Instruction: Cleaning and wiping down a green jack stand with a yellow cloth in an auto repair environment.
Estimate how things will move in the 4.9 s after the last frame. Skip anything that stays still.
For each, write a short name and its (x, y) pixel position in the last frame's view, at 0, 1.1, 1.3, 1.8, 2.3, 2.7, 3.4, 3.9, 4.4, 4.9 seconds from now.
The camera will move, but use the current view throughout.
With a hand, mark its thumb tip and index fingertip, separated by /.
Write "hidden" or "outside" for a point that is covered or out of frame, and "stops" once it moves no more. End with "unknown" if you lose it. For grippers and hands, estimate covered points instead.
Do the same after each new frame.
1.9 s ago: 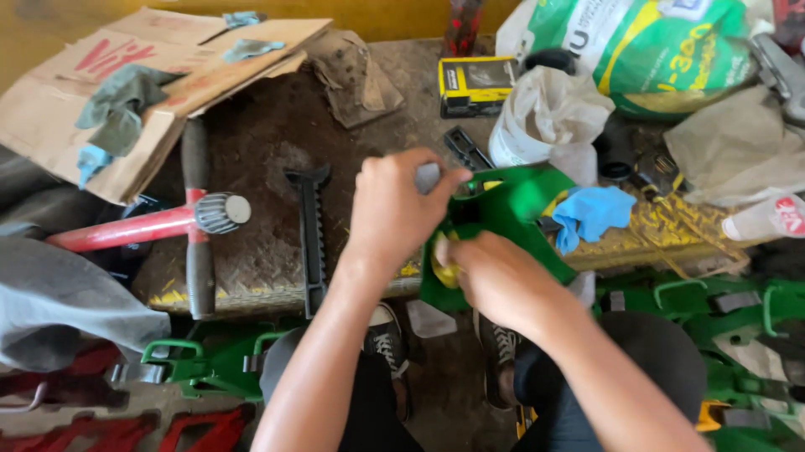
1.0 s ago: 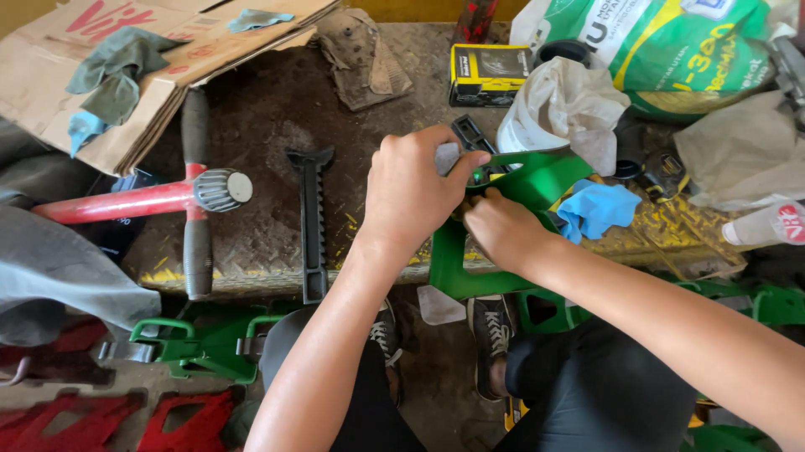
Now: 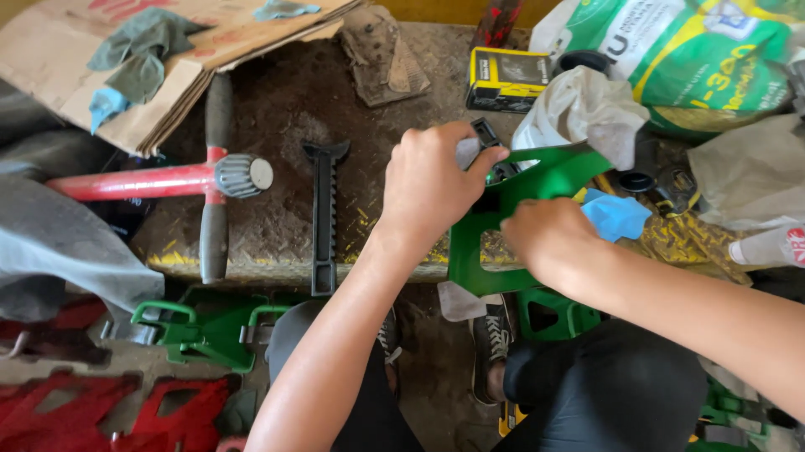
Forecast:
yellow cloth: hidden (476, 224) (472, 226) (477, 216) (474, 221) (473, 277) (531, 188) (518, 192) (525, 183) (561, 200)
right hand: (535, 240)/(531, 238) (493, 230)/(479, 221) (496, 233)/(491, 230) (496, 231)/(481, 218) (496, 229)/(486, 221) (498, 297)/(489, 297) (555, 213)/(537, 199) (528, 228)/(530, 228) (530, 229)/(530, 226) (579, 256)/(578, 254)

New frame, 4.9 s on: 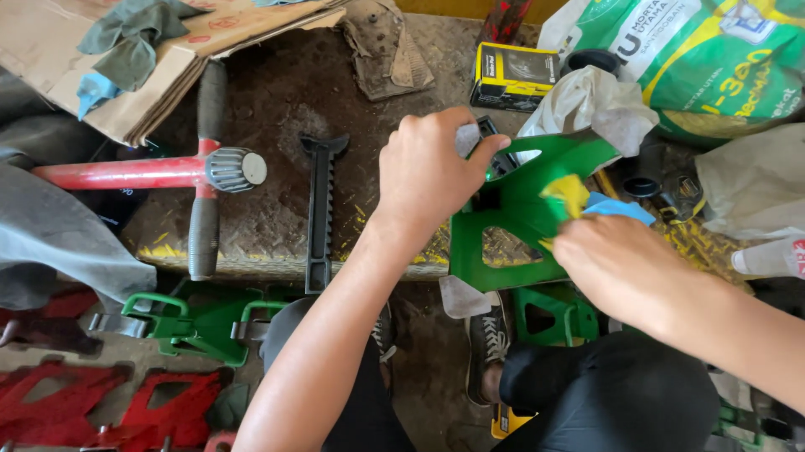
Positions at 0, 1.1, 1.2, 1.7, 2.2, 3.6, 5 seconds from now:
green jack stand: (526, 207) (528, 209) (530, 212) (524, 214) (518, 218) stops
yellow cloth: (565, 201) (510, 172) (498, 175) (495, 181) (496, 194) (482, 190) (489, 199)
right hand: (581, 259)/(579, 257) (540, 209)/(540, 209) (529, 212)/(527, 213) (510, 221)/(468, 210) (506, 236)/(493, 215) (500, 211)/(487, 193) (483, 249)/(466, 202)

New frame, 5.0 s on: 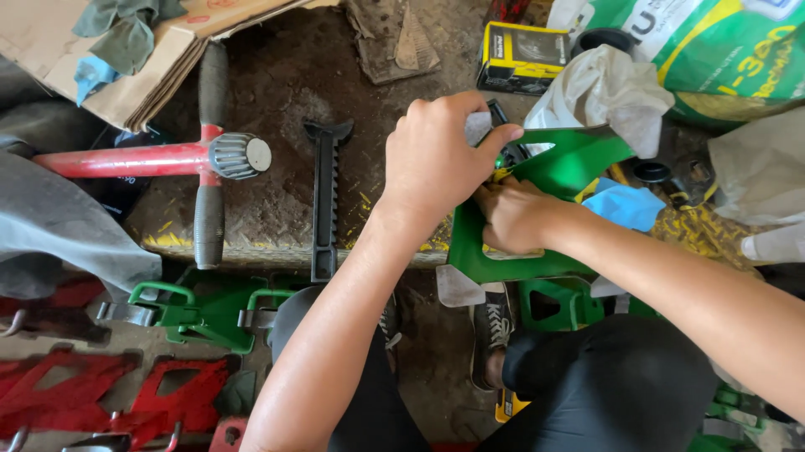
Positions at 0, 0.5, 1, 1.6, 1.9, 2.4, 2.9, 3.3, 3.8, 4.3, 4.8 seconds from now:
green jack stand: (528, 201) (525, 200) (524, 202) (551, 198) (546, 205) (540, 212) (532, 219) (539, 216) (537, 205) stops
yellow cloth: (496, 183) (495, 185) (494, 188) (515, 246) (567, 229) (513, 180) (491, 219) (469, 256) (567, 236) (516, 181) (499, 202)
left hand: (519, 133)/(482, 113) (518, 134)/(484, 121) (519, 137)/(484, 123) (530, 135)/(493, 134) (530, 139)/(492, 139) (530, 145)/(492, 135) (532, 155)/(495, 143) (532, 152)/(496, 140) (522, 137)/(484, 138) stops
right hand: (490, 233)/(473, 187) (498, 228)/(487, 211) (493, 243)/(475, 229) (529, 318)/(499, 273) (578, 284)/(565, 265) (499, 217)/(502, 221) (486, 229)/(476, 217) (479, 254)/(480, 240) (554, 264)/(554, 249) (516, 216)/(502, 210) (513, 213)/(504, 212)

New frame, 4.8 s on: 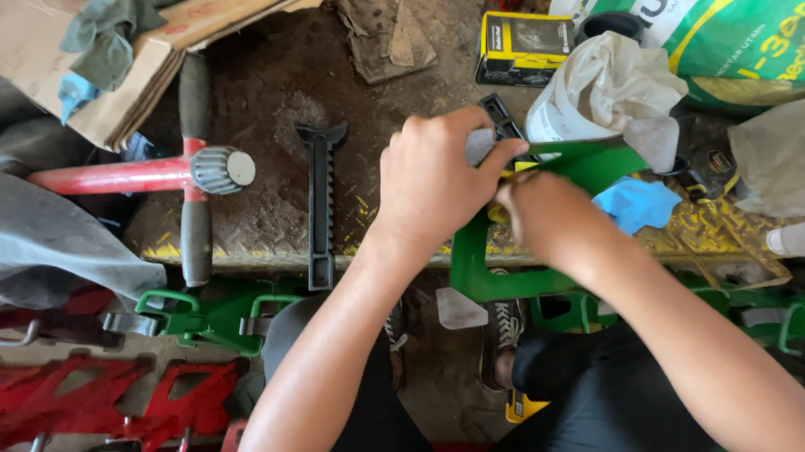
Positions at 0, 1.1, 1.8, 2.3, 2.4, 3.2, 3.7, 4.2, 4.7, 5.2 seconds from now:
green jack stand: (536, 213) (544, 199) (543, 199) (552, 199) (549, 197) (541, 185) (550, 177) (545, 186) (550, 183) (559, 165)
yellow cloth: (503, 201) (474, 206) (474, 195) (491, 172) (507, 171) (494, 146) (492, 159) (611, 103) (595, 106) (561, 85)
left hand: (524, 140)/(485, 132) (521, 123)/(467, 111) (514, 119)/(465, 106) (519, 125)/(469, 115) (521, 123)/(470, 114) (511, 99)/(470, 90) (513, 96)/(469, 89) (518, 100)/(470, 89) (512, 100)/(467, 94) (495, 95)/(459, 104)
right hand: (518, 213)/(508, 211) (481, 215)/(473, 189) (468, 210)/(470, 184) (481, 198)/(474, 187) (479, 204)/(476, 201) (478, 152)/(485, 139) (492, 153)/(495, 141) (598, 104)/(614, 97) (524, 132)/(601, 89) (523, 119)/(571, 65)

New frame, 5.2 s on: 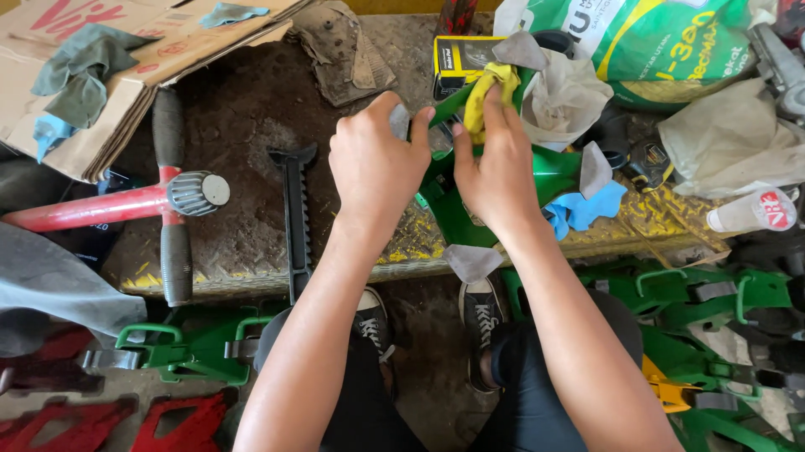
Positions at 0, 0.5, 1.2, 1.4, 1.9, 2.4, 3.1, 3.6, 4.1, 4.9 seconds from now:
green jack stand: (493, 166) (510, 182) (499, 185) (499, 184) (491, 195) (474, 205) (461, 193) (460, 171) (455, 159) (455, 197)
yellow cloth: (488, 98) (506, 120) (524, 124) (513, 115) (537, 147) (505, 123) (494, 90) (503, 59) (516, 84) (485, 167)
left hand: (430, 110)/(401, 121) (456, 127)/(431, 135) (449, 126)/(419, 134) (447, 125)/(418, 136) (447, 126)/(415, 129) (454, 136)/(416, 114) (584, 164)/(518, 109) (510, 114)/(483, 44) (508, 89)/(502, 65) (491, 199)/(487, 194)
right hand: (460, 129)/(494, 81) (526, 90)/(524, 110) (524, 117)/(536, 110) (506, 116)/(517, 104) (538, 150)/(551, 135) (501, 138)/(504, 110) (493, 95)/(507, 79) (519, 61)/(520, 34) (530, 44)/(527, 28) (522, 69)/(514, 69)

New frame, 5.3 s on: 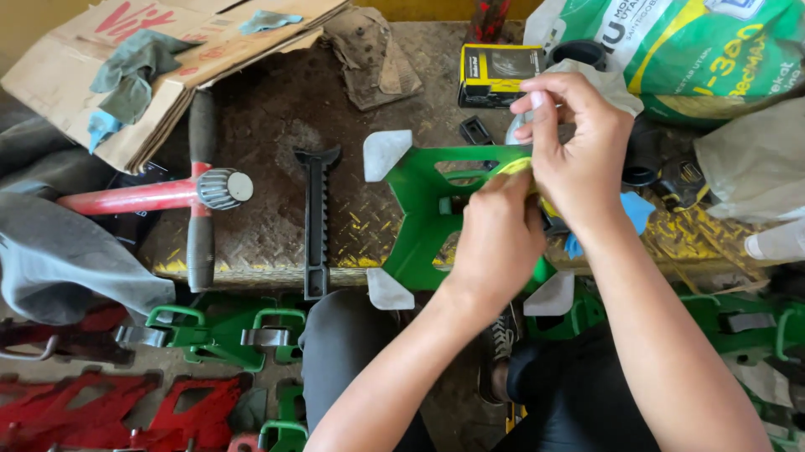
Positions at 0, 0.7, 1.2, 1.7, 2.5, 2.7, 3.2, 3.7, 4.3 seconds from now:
green jack stand: (463, 216) (432, 225) (429, 238) (428, 237) (432, 236) (435, 235) (439, 236) (439, 239) (446, 241)
yellow cloth: (516, 173) (485, 201) (450, 215) (466, 211) (491, 223) (498, 208) (498, 207) (497, 202) (472, 216)
left hand: (521, 204)/(524, 190) (492, 235)/(497, 226) (453, 241)/(452, 234) (489, 238)/(481, 217) (490, 264)/(494, 243) (495, 260)/(507, 239) (502, 246)/(510, 199) (499, 227)/(507, 199) (474, 204)/(469, 202)
right hand: (530, 92)/(524, 90) (511, 111)/(499, 111) (507, 132)/(497, 134) (511, 133)/(498, 132) (521, 128)/(509, 133) (520, 122)/(513, 128) (508, 129)/(504, 138) (508, 128)/(503, 144) (508, 133)/(505, 148)

